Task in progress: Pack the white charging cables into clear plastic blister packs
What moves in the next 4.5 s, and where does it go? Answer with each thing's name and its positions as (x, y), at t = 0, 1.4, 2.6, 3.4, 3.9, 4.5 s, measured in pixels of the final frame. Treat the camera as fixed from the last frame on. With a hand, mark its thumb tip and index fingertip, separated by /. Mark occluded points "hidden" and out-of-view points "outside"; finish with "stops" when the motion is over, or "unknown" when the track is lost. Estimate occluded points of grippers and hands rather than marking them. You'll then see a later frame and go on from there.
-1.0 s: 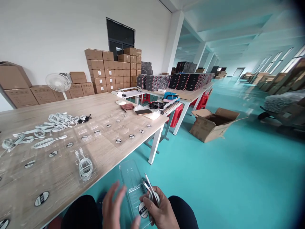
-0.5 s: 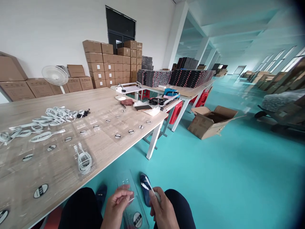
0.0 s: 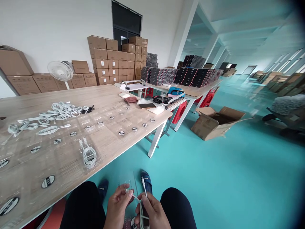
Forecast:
clear plastic blister pack: (129, 204) (130, 202) (119, 203) (124, 201) (129, 207) (126, 207)
coiled white charging cable: (142, 209) (135, 211) (124, 211) (130, 214) (133, 222) (131, 212)
left hand: (131, 189)/(130, 186) (129, 195)/(125, 180) (123, 185)/(119, 195) (126, 188)/(126, 185) (136, 194)/(132, 192) (124, 184)/(122, 186)
right hand: (141, 192)/(138, 200) (131, 205)/(134, 211) (126, 208)/(125, 208) (131, 193)/(131, 204) (137, 199)/(134, 206) (142, 215)/(130, 197)

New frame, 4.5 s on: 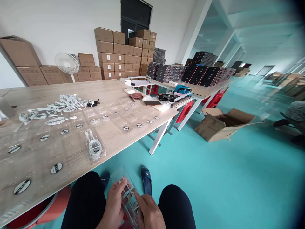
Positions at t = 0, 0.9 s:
clear plastic blister pack: (128, 198) (127, 205)
coiled white charging cable: (132, 204) (130, 213)
left hand: (126, 177)/(125, 179) (129, 182)/(127, 186)
right hand: (142, 207)/(131, 190) (133, 214)/(131, 212)

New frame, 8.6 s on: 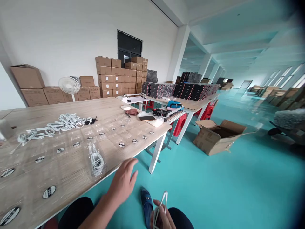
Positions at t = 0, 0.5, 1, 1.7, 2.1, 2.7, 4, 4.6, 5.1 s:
clear plastic blister pack: (119, 141) (126, 153) (138, 211) (130, 216) (128, 219) (127, 219) (125, 221) (125, 219) (128, 222)
coiled white charging cable: hidden hidden (155, 212) (136, 224) (133, 227) (133, 226) (130, 227) (130, 221) outside
left hand: (137, 171)/(140, 161) (133, 171)/(141, 170) (129, 211)/(116, 188) (132, 210)/(129, 204) (130, 205)/(128, 209) (128, 204)/(127, 209) (126, 202)/(124, 210) (126, 202)/(129, 203) (133, 206)/(130, 207)

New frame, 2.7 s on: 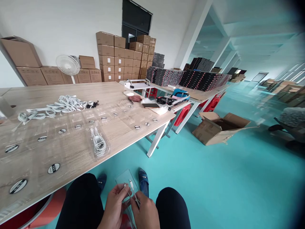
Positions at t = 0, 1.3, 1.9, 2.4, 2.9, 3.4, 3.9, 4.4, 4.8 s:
clear plastic blister pack: (129, 196) (127, 197) (127, 196) (130, 199) (126, 197) (126, 195) (127, 206) stops
coiled white charging cable: (133, 200) (131, 201) (131, 197) (132, 205) (131, 202) (130, 200) (129, 214) stops
left hand: (130, 184)/(128, 187) (128, 182)/(126, 187) (128, 182)/(130, 182) (135, 185)/(132, 186) (126, 177)/(123, 181) (122, 176)/(121, 177) (129, 182)/(127, 188) (128, 183)/(126, 190) (128, 181)/(126, 186)
right hand: (135, 198)/(133, 203) (133, 200)/(131, 203) (134, 190)/(133, 197) (136, 192)/(135, 202) (138, 203)/(135, 199) (139, 200)/(139, 191) (129, 209)/(130, 204) (125, 206)/(126, 197) (125, 208)/(123, 198)

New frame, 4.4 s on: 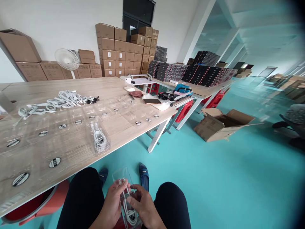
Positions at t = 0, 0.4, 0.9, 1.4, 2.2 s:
clear plastic blister pack: (127, 199) (127, 198) (132, 196) (131, 176) (99, 132)
coiled white charging cable: (130, 209) (130, 207) (135, 205) (133, 181) (99, 132)
left hand: (129, 178)/(128, 184) (129, 176)/(128, 181) (131, 183)/(130, 175) (112, 171)/(110, 154) (97, 133)/(89, 128)
right hand: (126, 199)/(127, 191) (126, 201)/(125, 192) (140, 194)/(135, 186) (128, 194)/(135, 169) (104, 133)/(106, 127)

